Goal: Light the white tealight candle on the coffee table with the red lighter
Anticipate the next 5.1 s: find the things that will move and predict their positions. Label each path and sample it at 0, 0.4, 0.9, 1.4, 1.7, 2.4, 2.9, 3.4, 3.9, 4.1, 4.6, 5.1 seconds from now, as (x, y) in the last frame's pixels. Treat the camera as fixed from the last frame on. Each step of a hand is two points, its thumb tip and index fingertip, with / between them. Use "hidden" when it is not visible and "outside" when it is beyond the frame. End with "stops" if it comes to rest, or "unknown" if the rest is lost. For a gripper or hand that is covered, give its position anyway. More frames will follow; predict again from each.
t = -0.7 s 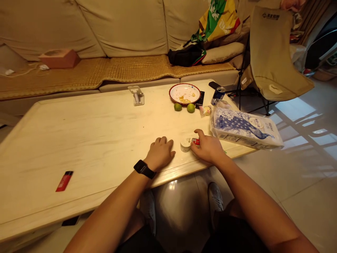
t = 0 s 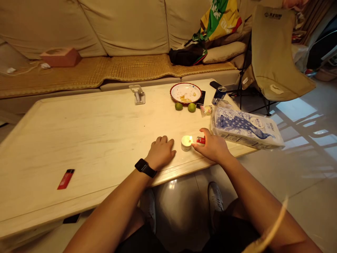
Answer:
red lighter: (202, 141) (213, 143) (213, 144) (212, 144) (212, 144) (211, 144) (206, 143) (203, 142) (201, 141) (198, 141) (196, 141) (205, 139)
right hand: (193, 143)/(201, 131) (205, 145)/(212, 134) (205, 146)/(213, 134) (205, 146)/(212, 134) (205, 146)/(211, 134) (204, 146)/(211, 134) (199, 145)/(205, 134) (195, 144)/(202, 132) (194, 142)/(200, 132) (194, 142)/(198, 133) (191, 142)/(196, 131) (196, 142)/(205, 130)

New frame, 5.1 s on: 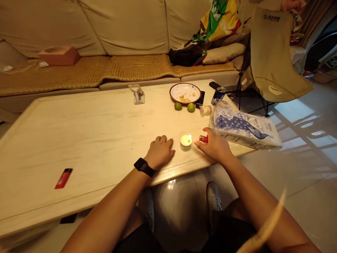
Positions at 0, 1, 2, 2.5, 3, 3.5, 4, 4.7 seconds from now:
red lighter: (204, 139) (216, 143) (207, 143) (197, 141) (194, 141) (208, 143) (215, 145) (212, 145)
right hand: (195, 142)/(204, 130) (209, 144)/(217, 135) (200, 144)/(207, 134) (192, 141)/(197, 131) (190, 141)/(195, 130) (198, 146)/(208, 134) (205, 148)/(214, 136) (203, 148)/(211, 136)

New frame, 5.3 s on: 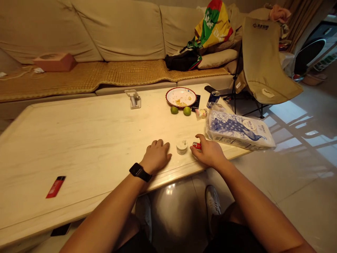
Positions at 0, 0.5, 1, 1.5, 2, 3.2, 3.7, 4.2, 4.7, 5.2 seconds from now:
red lighter: (198, 145) (191, 144) (196, 142) (211, 146) (210, 146) (201, 146) (192, 144) (192, 144) (206, 146) (206, 148)
right hand: (192, 147)/(197, 136) (187, 145)/(192, 134) (188, 145)/(196, 133) (202, 148)/(210, 138) (202, 148)/(209, 138) (194, 148)/(200, 137) (187, 144)/(191, 134) (187, 145)/(191, 134) (197, 148)/(204, 138) (198, 149)/(205, 139)

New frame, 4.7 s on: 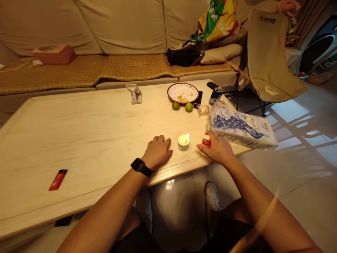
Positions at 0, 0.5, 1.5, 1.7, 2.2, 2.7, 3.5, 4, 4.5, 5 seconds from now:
red lighter: (207, 143) (208, 145) (196, 142) (194, 141) (193, 141) (199, 143) (193, 141) (205, 141) (206, 143) (203, 143)
right hand: (198, 145)/(206, 134) (200, 146)/(206, 136) (191, 142)/(195, 132) (189, 141)/(193, 131) (189, 141)/(193, 131) (194, 143)/(198, 132) (187, 142)/(192, 130) (195, 143)/(204, 132) (198, 145)/(206, 135) (195, 145)/(202, 135)

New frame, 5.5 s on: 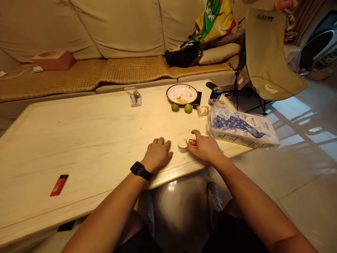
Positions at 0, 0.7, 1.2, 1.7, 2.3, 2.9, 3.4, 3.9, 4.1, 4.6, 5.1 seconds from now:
red lighter: (194, 143) (193, 142) (194, 142) (202, 142) (201, 145) (195, 143) (193, 142) (193, 142) (199, 140) (204, 143) (201, 144)
right hand: (189, 143)/(193, 132) (188, 143)/(193, 132) (188, 143)/(193, 131) (193, 147)/(201, 133) (193, 150)/(200, 137) (189, 144)/(194, 134) (188, 143)/(192, 132) (188, 143)/(193, 131) (191, 142)/(199, 130) (195, 145)/(203, 134) (193, 147)/(200, 135)

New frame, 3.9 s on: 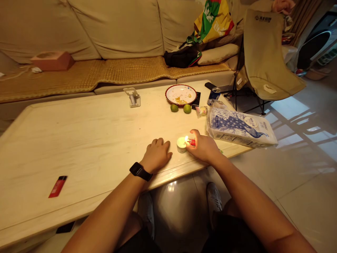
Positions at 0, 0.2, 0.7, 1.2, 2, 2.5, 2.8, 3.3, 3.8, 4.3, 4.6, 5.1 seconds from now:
red lighter: (192, 142) (198, 140) (203, 143) (200, 144) (192, 143) (192, 143) (197, 141) (205, 142) (205, 143) (204, 143) (204, 143) (198, 143)
right hand: (188, 144)/(192, 131) (190, 142)/(198, 131) (194, 145)/(202, 134) (192, 147)/(199, 136) (187, 143)/(192, 132) (187, 144)/(191, 132) (187, 145)/(196, 131) (196, 146)/(204, 134) (196, 146)/(204, 134) (196, 146)/(203, 135) (195, 146)/(203, 135) (191, 145)/(197, 134)

